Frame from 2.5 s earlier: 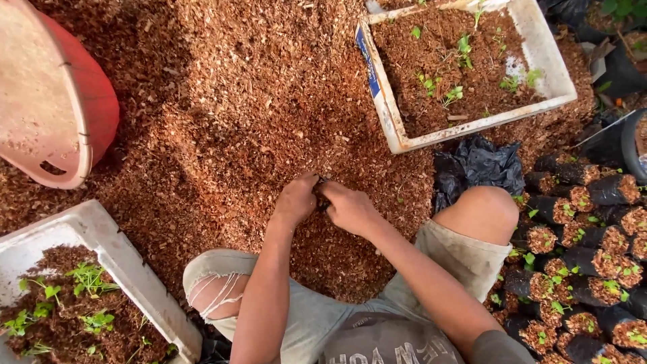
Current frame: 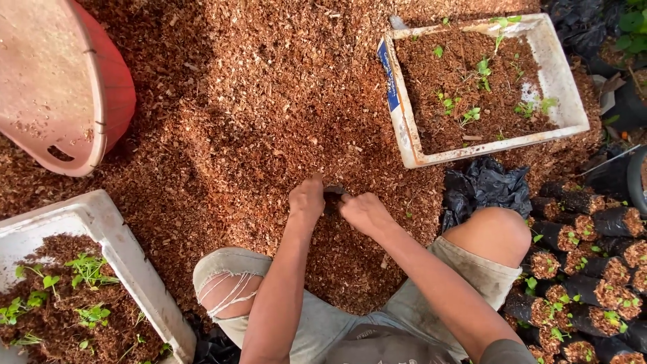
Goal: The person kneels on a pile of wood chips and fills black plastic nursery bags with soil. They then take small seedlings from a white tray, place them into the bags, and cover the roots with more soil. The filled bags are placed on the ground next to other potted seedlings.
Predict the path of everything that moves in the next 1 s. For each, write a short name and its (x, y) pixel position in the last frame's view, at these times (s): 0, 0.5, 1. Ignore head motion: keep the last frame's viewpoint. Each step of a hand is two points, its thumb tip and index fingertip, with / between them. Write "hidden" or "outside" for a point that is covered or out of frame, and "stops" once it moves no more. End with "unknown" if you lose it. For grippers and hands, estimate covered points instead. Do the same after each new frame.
right hand: (350, 199)/(341, 191) (349, 201)/(338, 193) (343, 214)/(340, 214)

